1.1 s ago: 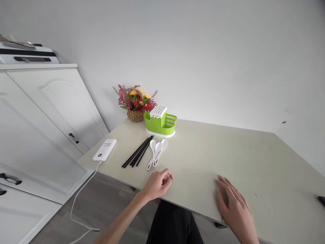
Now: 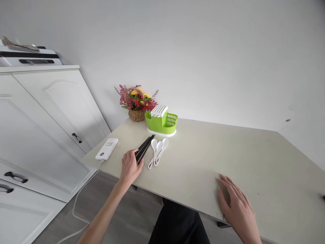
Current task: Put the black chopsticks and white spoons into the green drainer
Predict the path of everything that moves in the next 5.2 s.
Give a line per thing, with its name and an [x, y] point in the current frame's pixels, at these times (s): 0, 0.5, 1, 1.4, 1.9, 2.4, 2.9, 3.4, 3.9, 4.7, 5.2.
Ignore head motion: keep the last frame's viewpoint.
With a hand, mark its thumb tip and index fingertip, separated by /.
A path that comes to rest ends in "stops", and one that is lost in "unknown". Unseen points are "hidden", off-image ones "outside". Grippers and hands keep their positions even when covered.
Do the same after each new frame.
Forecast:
pair of black chopsticks: [142, 147] [140, 148] [143, 147] [141, 145] [139, 144] [135, 142] [155, 140] [184, 155] [187, 157] [180, 158] [180, 158]
pair of black chopsticks: [144, 148] [142, 150] [144, 148] [141, 145] [140, 144] [138, 142] [156, 141] [185, 156] [188, 158] [181, 166] [181, 166]
pair of black chopsticks: [145, 150] [143, 151] [145, 149] [142, 146] [142, 145] [139, 143] [157, 142] [186, 156] [189, 158] [190, 168] [190, 168]
left hand: [141, 159]/[139, 152] [138, 161]/[133, 151] [137, 157]/[135, 152] [135, 158]/[134, 154] [128, 156]/[131, 150] [127, 155]/[129, 150] [153, 151]/[151, 156] [179, 163]/[177, 162] [177, 171]/[180, 165] [161, 156]/[154, 151] [158, 156]/[153, 158]

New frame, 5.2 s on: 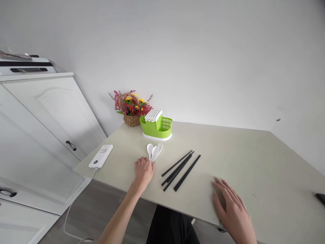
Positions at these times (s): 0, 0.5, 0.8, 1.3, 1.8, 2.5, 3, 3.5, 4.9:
green drainer: [156, 127] [156, 127] [156, 127] [156, 127] [156, 127] [156, 127] [159, 126] [181, 125] [205, 139]
white spoons: [152, 153] [152, 153] [161, 151] [208, 166] [210, 168] [210, 173] stops
white spoon: [158, 151] [158, 151] [167, 149] [217, 168] [220, 172] [221, 176] stops
left hand: [153, 162]/[148, 164] [152, 161]/[149, 163] [160, 161]/[157, 165] [205, 177]/[201, 178] [207, 182]/[204, 179] [212, 188]/[204, 180] [160, 119]/[158, 113] [187, 122]/[187, 118] [161, 169]/[161, 170]
right hand: [214, 195]/[212, 182] [214, 195]/[212, 182] [214, 195]/[212, 182] [217, 193]/[218, 181] [219, 191]/[221, 180] [221, 190]/[223, 180] [224, 191]/[224, 178] [221, 188]/[220, 177] [222, 194]/[222, 184]

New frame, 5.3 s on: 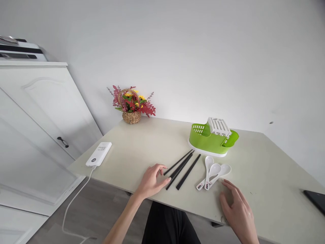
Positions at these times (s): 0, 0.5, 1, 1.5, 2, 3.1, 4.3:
pair of black chopsticks: [178, 163] [177, 165] [178, 161] [181, 152] hidden [176, 146] [194, 144]
left hand: [168, 179]/[167, 172] [165, 179]/[166, 172] [170, 168]/[167, 166] [178, 162]/[178, 161] unknown
right hand: [223, 193]/[222, 183] [222, 193]/[221, 183] [221, 192]/[220, 182] [221, 192]/[220, 182] [221, 191]/[221, 182] [175, 133]/[181, 140] [193, 133]/[195, 138]

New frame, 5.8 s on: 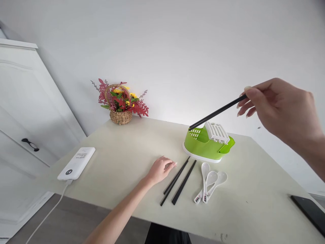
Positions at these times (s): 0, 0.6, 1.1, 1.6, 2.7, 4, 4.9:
pair of black chopsticks: [218, 112] [201, 122] [204, 123] stops
pair of black chopsticks: [176, 180] [176, 180] [176, 180] [176, 180] [173, 172] [178, 154] [167, 156]
left hand: [176, 163]/[177, 169] [176, 162]/[176, 170] [177, 161]/[175, 170] [177, 168]/[173, 173] [173, 176]/[171, 175] [169, 164]/[169, 174] [166, 166]/[171, 168]
right hand: [246, 93]/[245, 100] [206, 111]/[208, 116] [208, 105]/[210, 105] [200, 167]/[199, 170] [179, 161]/[178, 162] [187, 145]/[185, 145] [170, 143]/[174, 147]

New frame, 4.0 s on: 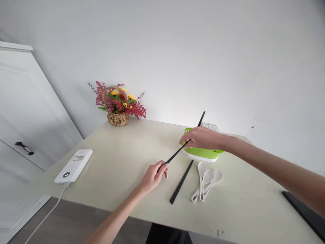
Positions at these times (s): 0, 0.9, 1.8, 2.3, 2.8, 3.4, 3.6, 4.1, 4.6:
pair of black chopsticks: [175, 155] [165, 156] [209, 107] [197, 128] [201, 124] stops
pair of black chopsticks: [182, 182] [182, 182] [182, 182] [182, 182] [182, 182] [182, 182] [181, 183] [173, 162] [169, 158]
left hand: [167, 164]/[167, 174] [163, 167]/[168, 168] [166, 171]/[167, 168] [165, 170]/[167, 171] [166, 170]/[168, 171] [167, 170]/[167, 175] [167, 170]/[168, 175] [167, 170]/[169, 179] [165, 169]/[170, 172]
right hand: [184, 145]/[181, 146] [167, 144]/[171, 148] [228, 84]/[231, 93] [196, 116]/[200, 120] [198, 121]/[198, 120] [198, 166]/[193, 169] [192, 163]/[192, 167] [182, 153]/[185, 155] [172, 149]/[175, 152]

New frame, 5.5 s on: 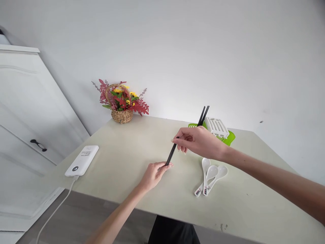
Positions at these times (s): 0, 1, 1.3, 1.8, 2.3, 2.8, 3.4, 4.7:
pair of black chopsticks: [172, 153] [202, 116] [205, 117] stops
white spoon: [217, 177] [217, 177] [217, 177] [217, 177] [217, 177] [220, 173] [246, 156] hidden
left hand: [170, 166]/[174, 165] [168, 165]/[170, 167] [168, 164]/[170, 168] [170, 164]/[170, 169] [170, 164]/[170, 169] [170, 164]/[171, 169] [170, 165]/[169, 171] [168, 170]/[168, 176]
right hand: [172, 141]/[178, 146] [205, 103]/[208, 107] [205, 101]/[207, 99] [225, 160]/[224, 165] [225, 162]/[223, 161] [220, 164]/[224, 172] [255, 140]/[258, 152] [183, 124]/[187, 126]

